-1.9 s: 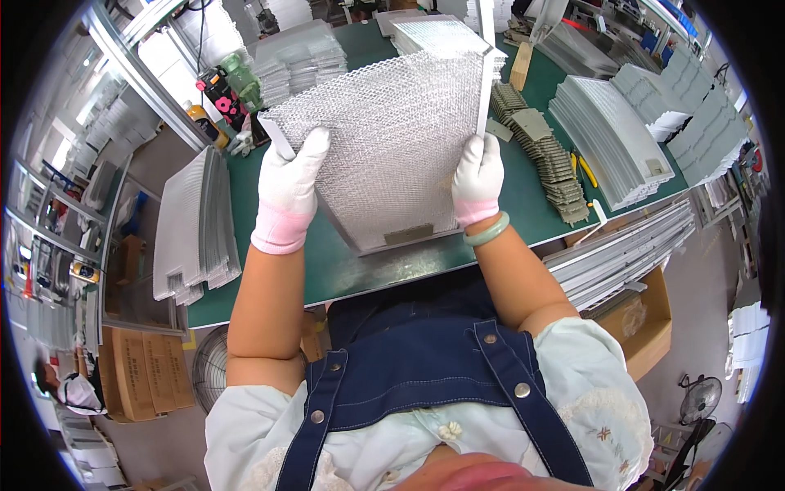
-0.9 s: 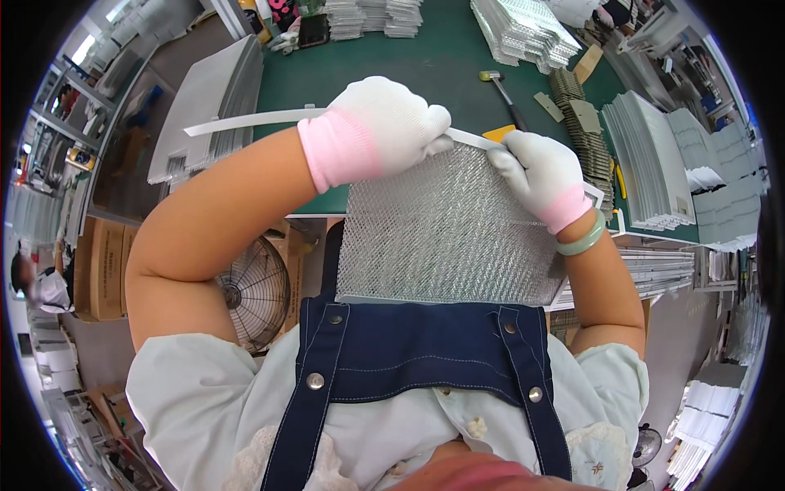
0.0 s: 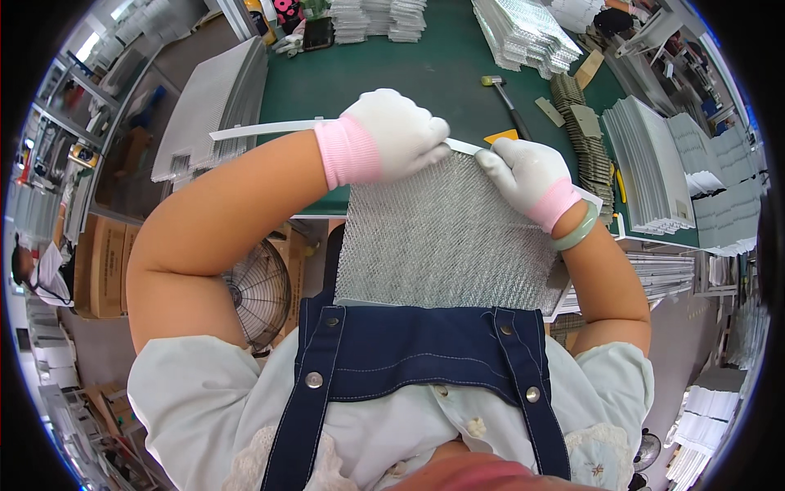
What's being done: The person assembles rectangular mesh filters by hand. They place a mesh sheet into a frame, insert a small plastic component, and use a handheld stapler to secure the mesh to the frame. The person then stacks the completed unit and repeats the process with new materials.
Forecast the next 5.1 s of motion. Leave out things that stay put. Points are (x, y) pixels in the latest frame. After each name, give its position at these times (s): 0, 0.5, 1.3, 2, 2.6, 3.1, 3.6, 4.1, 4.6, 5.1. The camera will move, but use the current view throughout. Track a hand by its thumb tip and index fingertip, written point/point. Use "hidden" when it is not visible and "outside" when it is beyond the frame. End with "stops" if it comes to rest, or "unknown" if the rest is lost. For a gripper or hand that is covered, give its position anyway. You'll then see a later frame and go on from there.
metal mesh filter with aluminum frame: (444, 230) (446, 231) (477, 159) (471, 129) (495, 226) (466, 119) (436, 103) (433, 100) (423, 97) (455, 156)
left hand: (439, 150)/(421, 139) (431, 157)/(413, 146) (421, 216)/(417, 205) (409, 165)/(403, 145) (407, 230)/(416, 200) (403, 74)/(394, 54) (392, 68)/(392, 52) (388, 64)/(386, 51) (384, 63)/(385, 40) (408, 80)/(423, 76)
right hand: (476, 157)/(502, 166) (478, 163)/(497, 174) (568, 140)/(565, 147) (483, 194)/(480, 173) (470, 211)/(467, 194) (469, 208)/(464, 191) (552, 50)/(553, 37) (529, 51)/outside (509, 44)/(497, 10) (530, 93)/(521, 65)

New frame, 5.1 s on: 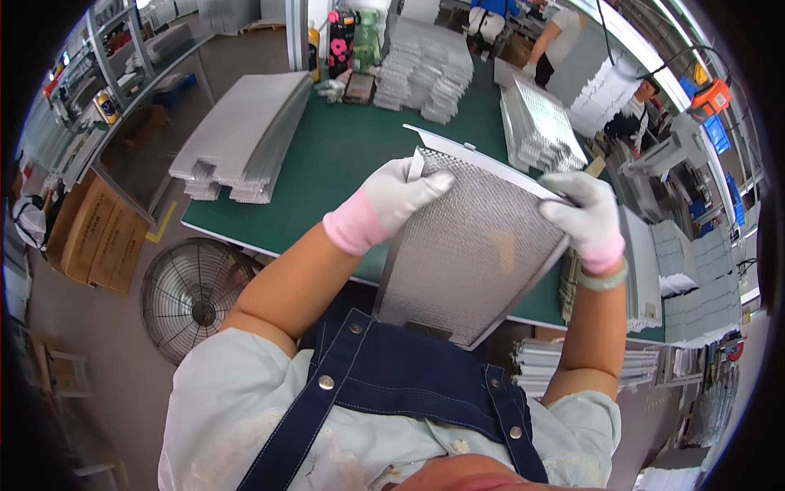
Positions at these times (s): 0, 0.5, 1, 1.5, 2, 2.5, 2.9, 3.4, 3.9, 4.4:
metal mesh filter with aluminum frame: (466, 252) (464, 256) (470, 256) (465, 257) (455, 270) (455, 275) (526, 233) (462, 189) stops
small mallet with black handle: hidden hidden hidden hidden hidden hidden hidden (515, 204) (535, 198) (579, 259)
left hand: (448, 179)/(458, 174) (449, 155)/(432, 124) (460, 176)/(453, 137) (456, 177)/(450, 141) (460, 191)/(452, 151) (454, 197)/(448, 155) (517, 188)/(542, 131) (510, 273)/(507, 239) (509, 276)/(509, 232) (507, 269)/(510, 232)
right hand: (541, 210)/(540, 184) (534, 208)/(532, 188) (546, 214)/(544, 194) (544, 206)/(544, 187) (474, 184)/(491, 184) (474, 195)/(486, 178) (584, 188)/(575, 178) (509, 244)/(512, 232) (527, 213)/(534, 212) (598, 273)/(594, 250)

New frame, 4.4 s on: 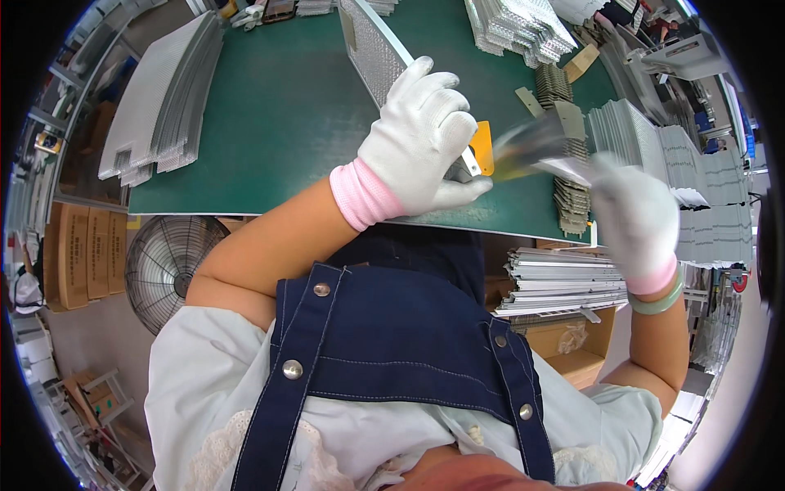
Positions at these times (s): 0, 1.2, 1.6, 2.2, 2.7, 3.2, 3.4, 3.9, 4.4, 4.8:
metal mesh filter with aluminum frame: (392, 80) (402, 48) (419, 56) (426, 70) (420, 66) (419, 64) (421, 63) (424, 64) (373, 149) (362, 167)
small mallet with black handle: (577, 169) (535, 185) stops
power screwdriver with gray screw feeder: (687, 55) (687, 55) outside (620, 68) (606, 70) (554, 49) (556, 49) (549, 62) (607, 58) (625, 98)
left hand: (473, 182)/(469, 132) (471, 174)/(468, 136) (492, 169)/(501, 130) (518, 164)/(534, 127) (513, 164)/(524, 124) (517, 157)/(528, 120) (521, 158)/(530, 122) (522, 162)/(530, 122) (458, 250)/(459, 221) (339, 87)/(317, 73)
right hand: (605, 189)/(599, 159) (700, 77)/(700, 76) unknown

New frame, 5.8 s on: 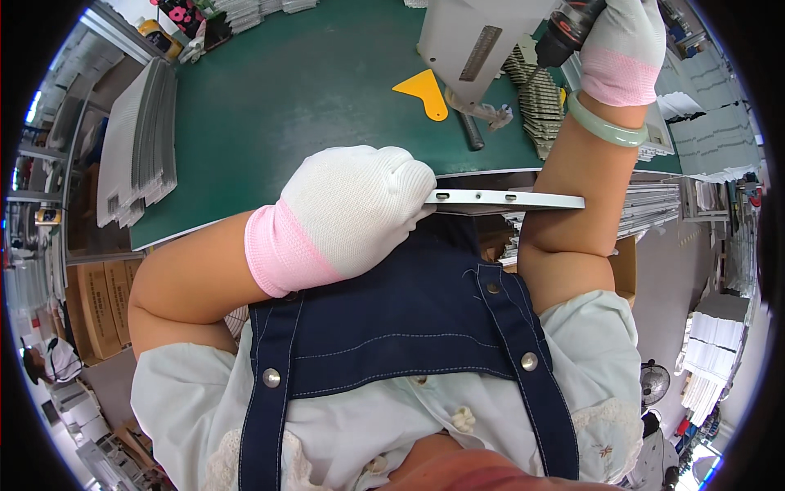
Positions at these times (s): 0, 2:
metal mesh filter with aluminum frame: (472, 206) (462, 181)
power screwdriver with gray screw feeder: (509, 37) outside
left hand: (409, 211)/(412, 196) (443, 149)/(472, 113)

